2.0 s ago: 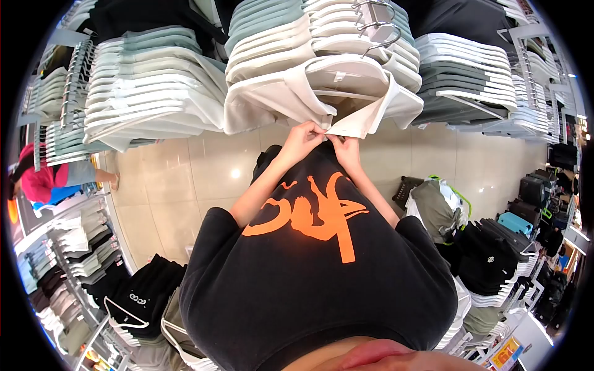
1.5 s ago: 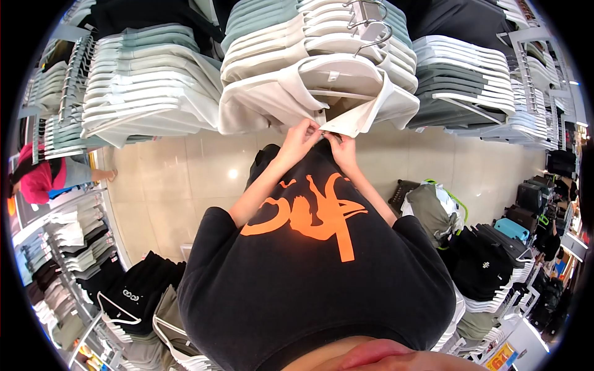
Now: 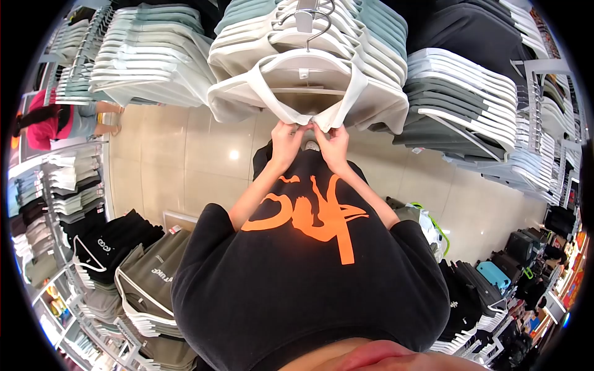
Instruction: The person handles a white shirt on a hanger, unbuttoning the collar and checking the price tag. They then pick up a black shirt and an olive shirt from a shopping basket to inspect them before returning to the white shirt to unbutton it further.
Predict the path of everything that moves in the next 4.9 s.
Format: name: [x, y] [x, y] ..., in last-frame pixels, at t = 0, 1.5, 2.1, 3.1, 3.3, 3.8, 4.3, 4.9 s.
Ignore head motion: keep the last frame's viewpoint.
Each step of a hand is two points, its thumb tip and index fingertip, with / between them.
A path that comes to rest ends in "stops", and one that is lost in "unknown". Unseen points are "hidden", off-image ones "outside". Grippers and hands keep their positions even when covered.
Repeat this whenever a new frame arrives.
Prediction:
left hand: [307, 125]/[305, 118] [307, 131]/[308, 125] [312, 139]/[312, 129] [307, 133]/[305, 127] [307, 132]/[306, 129] [311, 133]/[309, 128] [306, 131]/[305, 126] [290, 111]/[291, 106]
right hand: [315, 127]/[321, 117] [318, 134]/[324, 120] [318, 134]/[323, 123] [316, 136]/[319, 129] [317, 135]/[319, 126] [319, 131]/[324, 123] [324, 121]/[324, 120] [332, 121]/[331, 115]

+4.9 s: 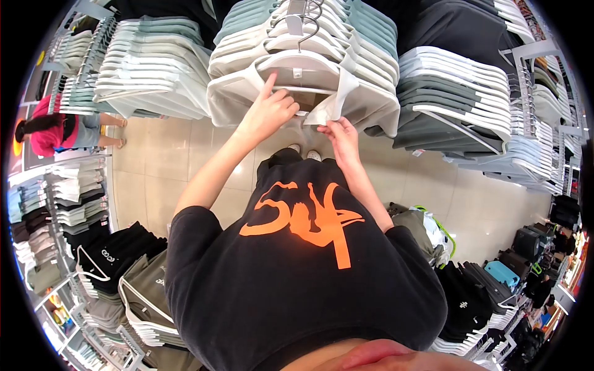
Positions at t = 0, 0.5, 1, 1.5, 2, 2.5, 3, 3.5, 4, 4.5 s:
left hand: [287, 114]/[289, 109] [289, 120]/[282, 115] [294, 117]/[288, 116] [308, 119]/[304, 118] [310, 122]/[306, 118] [306, 125]/[307, 123] [307, 129]/[307, 127] [309, 129]/[305, 127] [309, 128]/[303, 126] [305, 115]/[302, 112]
right hand: [329, 122]/[328, 117] [327, 122]/[325, 119] [322, 120]/[318, 117] [317, 122]/[315, 115] [318, 128]/[317, 120] [317, 130]/[314, 122] [317, 130]/[313, 123] [316, 129]/[313, 121] [316, 130]/[316, 124] [330, 118]/[341, 104]

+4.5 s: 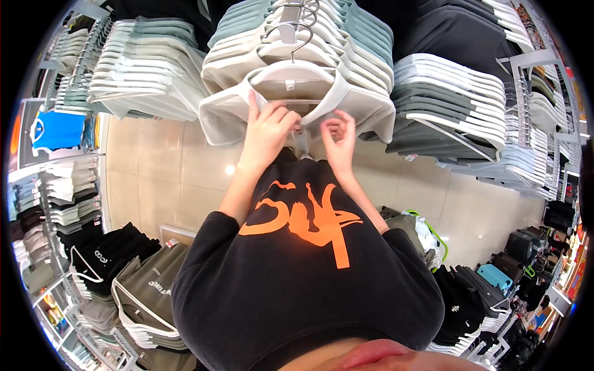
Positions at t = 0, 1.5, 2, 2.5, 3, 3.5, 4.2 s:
white polo shirt on a hanger: [297, 108] [257, 99] [251, 101] [246, 102] [242, 96] [250, 89] [255, 84]
left hand: [297, 124]/[294, 120] [266, 129]/[267, 129] [259, 133]/[257, 134] [256, 134]/[254, 136] [252, 134]/[253, 132] [252, 129]/[261, 122] [253, 123]/[254, 122]
right hand: [322, 127]/[334, 112] [282, 99]/[286, 95] [279, 94]/[280, 94] [273, 105]/[271, 99] [295, 98]/[300, 92] [300, 96]/[302, 89] [314, 89]/[307, 99]

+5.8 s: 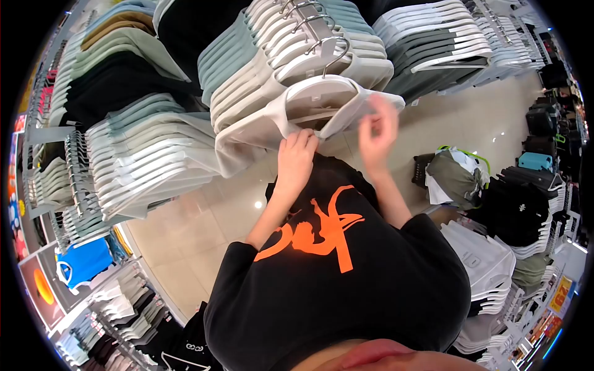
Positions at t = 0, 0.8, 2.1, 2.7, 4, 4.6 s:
white polo shirt on a hanger: [297, 121] [296, 125] [364, 148] [400, 171] [415, 185] [404, 183]
left hand: [312, 149]/[315, 144] [314, 166]/[316, 169] [393, 200]/[389, 199] [432, 207]/[430, 203] [436, 237]/[439, 224] [426, 234]/[426, 223]
right hand: [367, 118]/[373, 97] [344, 140]/[349, 139] [409, 206]/[408, 185] [431, 209]/[415, 212] [452, 205]/[440, 215] [443, 204]/[432, 213]

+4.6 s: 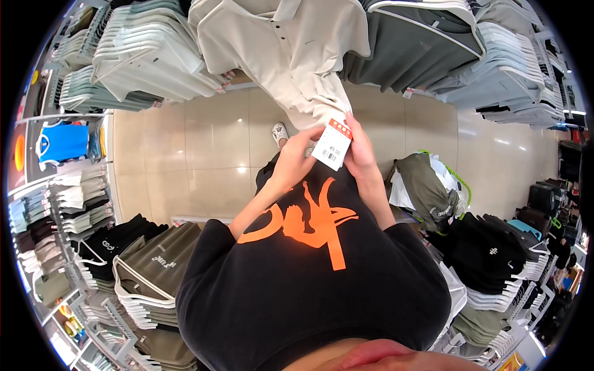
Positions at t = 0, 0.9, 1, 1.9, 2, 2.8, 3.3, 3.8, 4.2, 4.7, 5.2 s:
white polo shirt on a hanger: [288, 56] [282, 55] [279, 59] [279, 78] [281, 78] [288, 74] [300, 62] [301, 56] [295, 52] [295, 59] [286, 69]
left hand: [321, 151]/[321, 130] [315, 142]/[321, 132] [316, 135]/[326, 122] [313, 135]/[310, 132] [314, 141]/[308, 140] [336, 161]/[333, 163] [343, 142]/[339, 147] [373, 149]/[372, 138] [370, 147]/[373, 136] [360, 157]/[364, 148] [342, 170]/[337, 164]
right hand: [350, 113]/[331, 118] [307, 153]/[304, 136] [312, 147]/[302, 144] [378, 136]/[337, 115] [380, 133]/[341, 114] [381, 175]/[356, 131] [383, 188]/[363, 140] [392, 151]/[358, 119] [381, 141]/[354, 116] [368, 153]/[352, 131] [328, 172]/[325, 143]

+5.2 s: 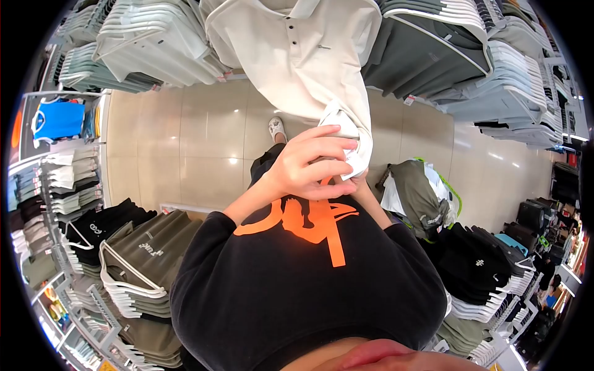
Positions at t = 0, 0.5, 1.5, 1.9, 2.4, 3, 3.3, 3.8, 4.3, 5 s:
white polo shirt on a hanger: [303, 65] [289, 69] [273, 26] [271, 40] [283, 51] [291, 27] [315, 20] hidden hidden hidden
olive T-shirt with white lettering: [416, 195] [416, 195] [416, 195] [416, 195] [416, 195] [416, 195] [416, 195] [416, 195] [416, 195] [422, 207]
left hand: [348, 174]/[346, 168] [330, 172]/[320, 172] [241, 64]/[255, 60] [203, 86]/[212, 81] [234, 114]/[232, 116] [319, 96]/[319, 97] [346, 110]/[343, 108] [413, 138]/[413, 134] [446, 181]/[444, 179] [440, 211]/[437, 207]
right hand: [332, 174]/[331, 144] [323, 171]/[316, 152] [319, 111]/[318, 106] [343, 124]/[343, 122] [308, 144]/[306, 142] [348, 193]/[348, 191] [383, 200]/[382, 197] [372, 219]/[371, 215] [413, 194]/[412, 192] [410, 207]/[408, 208]

